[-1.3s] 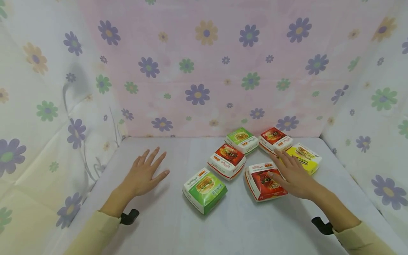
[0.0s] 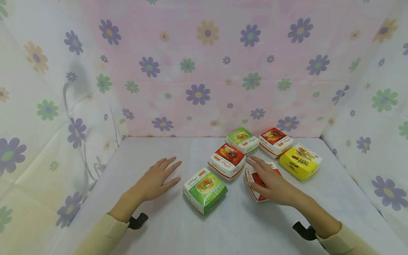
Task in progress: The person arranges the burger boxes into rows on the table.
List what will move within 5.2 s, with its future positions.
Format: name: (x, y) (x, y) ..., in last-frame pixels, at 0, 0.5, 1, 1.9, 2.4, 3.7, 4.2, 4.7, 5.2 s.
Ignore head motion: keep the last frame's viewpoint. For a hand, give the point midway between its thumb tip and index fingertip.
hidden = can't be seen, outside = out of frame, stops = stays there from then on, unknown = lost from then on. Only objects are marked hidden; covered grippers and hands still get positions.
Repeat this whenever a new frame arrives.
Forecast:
right hand: (241, 171) (232, 176) (225, 182) (217, 188) (216, 190) (218, 188) (216, 199) (213, 199) (214, 195)

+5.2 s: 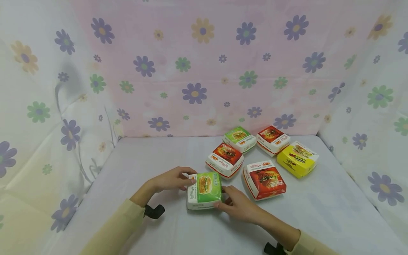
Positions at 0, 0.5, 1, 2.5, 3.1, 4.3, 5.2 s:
green and white burger box: (204, 190) (206, 190) (206, 192) (207, 192) (207, 193) (203, 179) (195, 152)
left hand: (193, 179) (190, 186) (190, 194) (193, 180) (192, 184) (188, 171) (179, 145)
right hand: (212, 195) (217, 189) (219, 183) (217, 198) (218, 191) (212, 176) (205, 149)

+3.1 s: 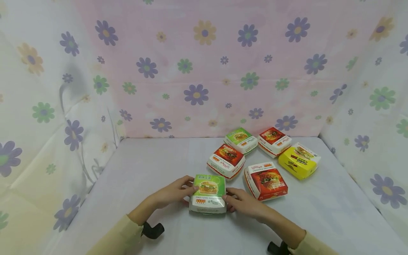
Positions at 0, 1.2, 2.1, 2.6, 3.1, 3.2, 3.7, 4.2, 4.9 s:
green and white burger box: (208, 193) (205, 180) (196, 152) (193, 143) (188, 137) (187, 136) (184, 137) (181, 141) (182, 145)
left hand: (193, 185) (189, 172) (181, 145) (176, 137) (172, 132) (171, 131) (168, 132) (166, 136) (167, 139)
right hand: (219, 192) (214, 177) (206, 150) (200, 142) (196, 136) (195, 135) (192, 136) (190, 139) (190, 143)

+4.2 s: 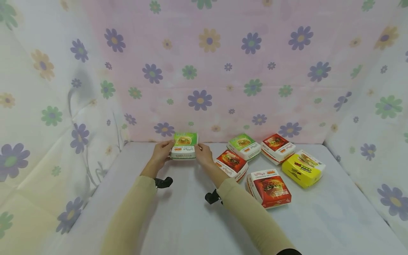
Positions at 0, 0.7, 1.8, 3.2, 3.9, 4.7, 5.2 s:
left hand: (170, 140) (170, 144) (169, 144) (168, 151) (174, 154) (201, 161) (207, 159)
right hand: (193, 143) (193, 148) (195, 148) (192, 156) (214, 173) (231, 181) (229, 178)

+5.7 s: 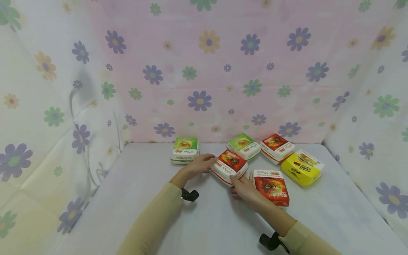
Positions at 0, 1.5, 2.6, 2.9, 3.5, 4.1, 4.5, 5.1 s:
red and white burger box: (229, 167) (225, 167) (225, 167) (225, 167) (222, 164) (219, 166) (214, 168) (205, 174)
left hand: (213, 158) (210, 168) (208, 164) (209, 165) (209, 163) (205, 163) (201, 166) (191, 172)
right hand: (228, 175) (232, 170) (233, 165) (232, 166) (231, 165) (228, 167) (224, 171) (214, 178)

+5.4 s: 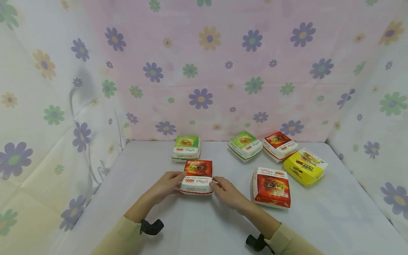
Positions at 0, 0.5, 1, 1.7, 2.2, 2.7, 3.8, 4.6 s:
red and white burger box: (197, 177) (187, 178) (181, 181) (179, 182) stops
left hand: (183, 174) (173, 176) (167, 178) (164, 180) (164, 180) (163, 181) (163, 178) (160, 165)
right hand: (207, 180) (196, 182) (190, 184) (188, 187) (187, 187) (186, 188) (187, 190) (197, 184)

